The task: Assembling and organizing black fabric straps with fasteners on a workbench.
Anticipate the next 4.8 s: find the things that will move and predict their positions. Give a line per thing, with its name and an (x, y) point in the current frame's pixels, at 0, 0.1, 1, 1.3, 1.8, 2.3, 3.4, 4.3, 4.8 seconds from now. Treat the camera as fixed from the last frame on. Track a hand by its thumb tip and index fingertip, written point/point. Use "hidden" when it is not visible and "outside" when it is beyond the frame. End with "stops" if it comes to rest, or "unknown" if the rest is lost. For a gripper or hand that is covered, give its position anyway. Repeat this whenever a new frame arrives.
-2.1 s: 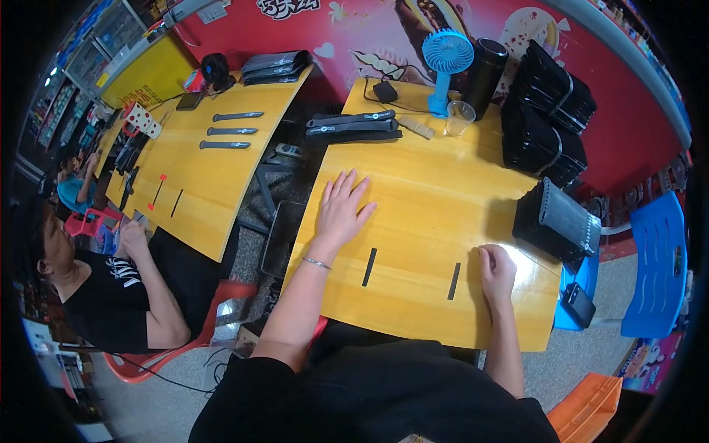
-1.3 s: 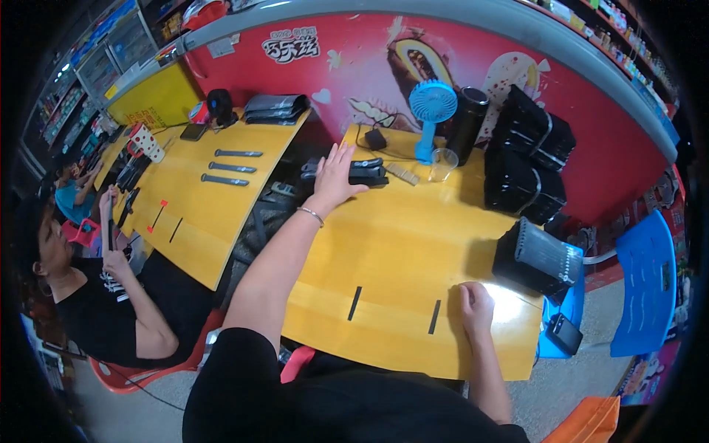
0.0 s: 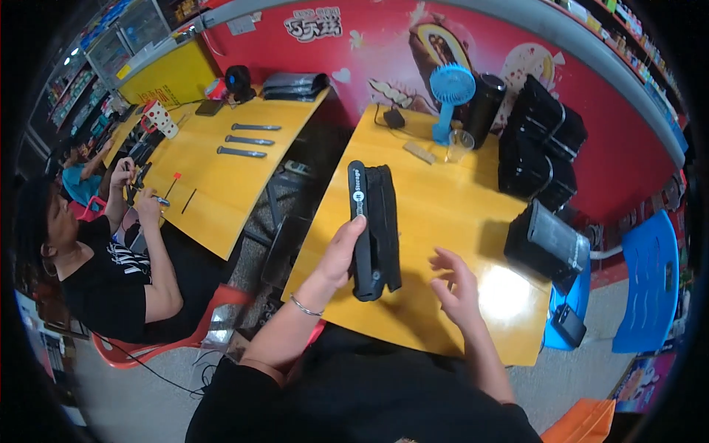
large bundle of black straps: (374, 229) (380, 234) (378, 237) (389, 237) (396, 265) (344, 280) (401, 142) (382, 158) (382, 158)
thin stack of black straps: hidden hidden hidden hidden hidden (441, 296) (485, 270) (472, 271) (466, 280)
left hand: (361, 212)/(387, 216) (365, 217)/(393, 221) (406, 282)/(394, 242) (400, 291)/(390, 238) (379, 312)/(391, 250) (312, 315)/(344, 269) (384, 159)/(391, 129) outside unknown
right hand: (435, 276)/(440, 250) (408, 279)/(417, 244) (404, 267)/(413, 250) (401, 274)/(410, 254) (405, 307)/(416, 299) (463, 324)/(467, 303) (485, 293)/(492, 290) (485, 290)/(491, 284) (483, 292)/(489, 290)

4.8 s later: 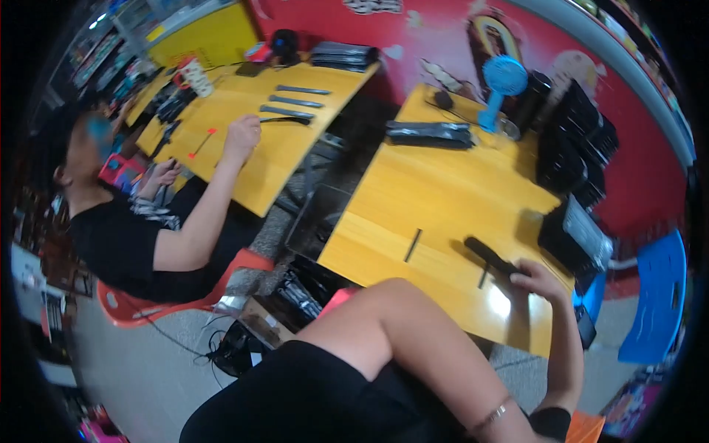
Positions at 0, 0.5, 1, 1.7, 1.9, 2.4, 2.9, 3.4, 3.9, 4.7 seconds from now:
thin stack of black straps: (498, 262) (466, 245) (406, 224) (401, 208) (403, 206) (388, 205) (387, 219) (396, 213) (391, 214) (381, 228)
thin wooden pick: hidden hidden hidden hidden hidden (450, 256) (481, 248) (468, 254) (454, 261) hidden
right hand: (515, 277)/(518, 276) (476, 275)/(464, 273) (539, 273)/(549, 260) (530, 276)/(529, 273) (485, 267)/(480, 253) (461, 266)/(452, 251) (484, 252)/(475, 243) (456, 269)/(454, 253) (457, 266)/(461, 244) (458, 263)/(458, 244)

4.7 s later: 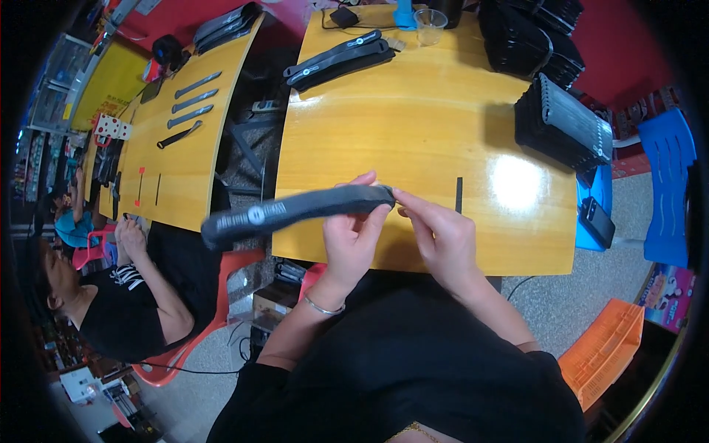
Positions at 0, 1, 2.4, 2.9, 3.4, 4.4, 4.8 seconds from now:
thin stack of black straps: (305, 206) (306, 222) (320, 132) (362, 137) (375, 152) (418, 201) (424, 196)
left hand: (388, 204)/(375, 174) (393, 199)/(371, 164) (384, 199)/(373, 152) (409, 202)/(411, 175) (413, 218)/(420, 186) (394, 259)/(405, 252) (391, 232)/(413, 234)
right hand: (416, 211)/(405, 189) (402, 201)/(395, 185) (411, 182)/(398, 175) (502, 174)/(500, 166) (409, 231)/(394, 197) (467, 170)/(449, 185) (486, 166)/(468, 173)

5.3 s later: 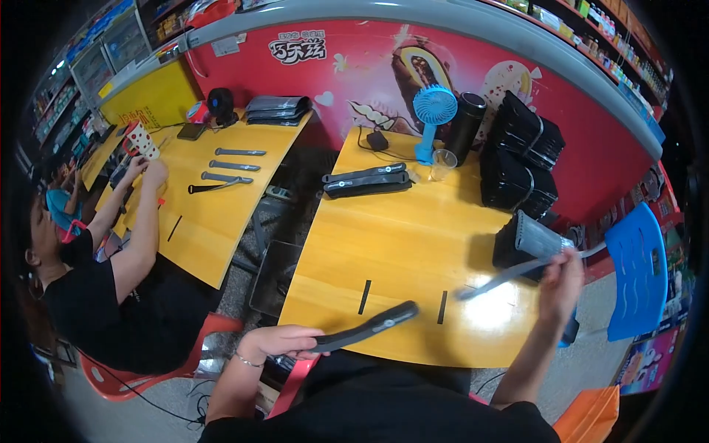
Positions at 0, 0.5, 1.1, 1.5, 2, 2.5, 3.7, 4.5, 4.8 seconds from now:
thin stack of black straps: (363, 331) (345, 279) (357, 265) (356, 256) (351, 254) (345, 264) (351, 266) (327, 304) (333, 320)
single black strap: (512, 274) (459, 224) (470, 218) (480, 233) (482, 239) stops
left hand: (318, 337)/(328, 346) (324, 312)/(349, 317) (345, 303)/(367, 304) (347, 294)/(370, 291) (362, 290)/(375, 275) (366, 300)/(374, 281) (382, 296)/(383, 278) (392, 304)/(380, 287) (396, 307)/(379, 290)
right hand: (578, 252)/(567, 245) (475, 238)/(471, 229) (462, 256)/(469, 240) (473, 273)/(479, 259) (496, 297)/(499, 284) (472, 276)/(477, 260) (500, 291)/(504, 288) (407, 315)/(411, 290) (403, 316)/(408, 290)

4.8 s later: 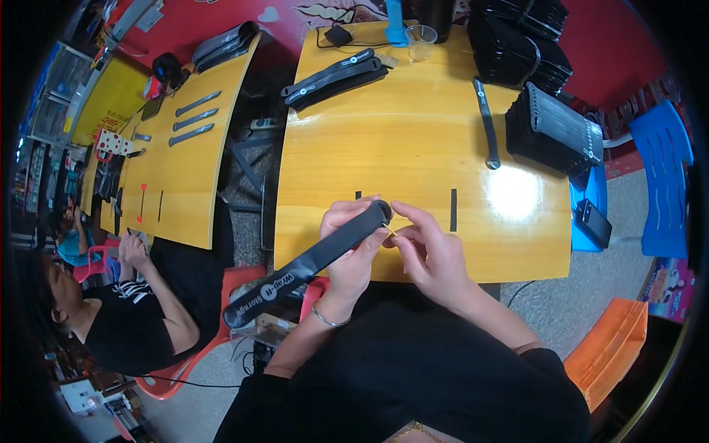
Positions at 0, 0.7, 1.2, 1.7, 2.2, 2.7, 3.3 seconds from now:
thin stack of black straps: (314, 259) (312, 247) (299, 216) (329, 167) (369, 181) (377, 194) (403, 229)
left hand: (389, 227)/(364, 208) (383, 217)/(364, 203) (386, 218)/(367, 194) (386, 226)/(383, 200) (409, 237)/(414, 213) (407, 266)/(414, 246) (357, 240)/(374, 256)
right hand: (402, 237)/(401, 202) (398, 215)/(392, 193) (397, 216)/(388, 197) (420, 226)/(405, 213) (410, 250)/(413, 224) (427, 228)/(432, 225) (449, 231)/(449, 227)

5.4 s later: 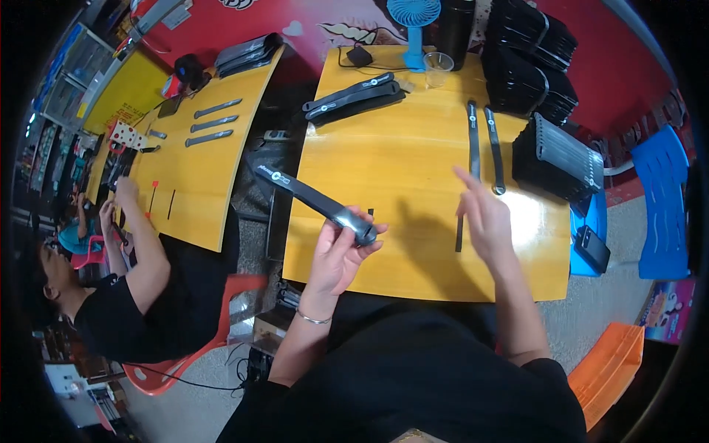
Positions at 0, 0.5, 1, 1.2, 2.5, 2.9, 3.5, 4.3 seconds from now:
thin stack of black straps: (318, 202) (307, 214) (303, 227) (312, 246) (337, 198) (339, 204) (372, 207) (388, 258)
thin wooden pick: hidden (394, 237) (390, 240) (398, 238) hidden hidden hidden (509, 248)
single black strap: hidden hidden hidden hidden hidden hidden (397, 257) (457, 236)
left hand: (348, 223)/(356, 207) (370, 229)/(363, 205) (378, 233)/(364, 209) (392, 236)/(374, 213) (393, 246)/(396, 218) (399, 254)/(404, 226) (386, 273)/(400, 252) (343, 286)/(348, 292)
right hand: (465, 192)/(459, 177) (403, 244)/(399, 208) (400, 244)/(397, 214) (401, 242)/(399, 217) (409, 253)/(410, 230) (414, 244)/(417, 240) (413, 257)/(412, 245) (498, 210)/(487, 208)

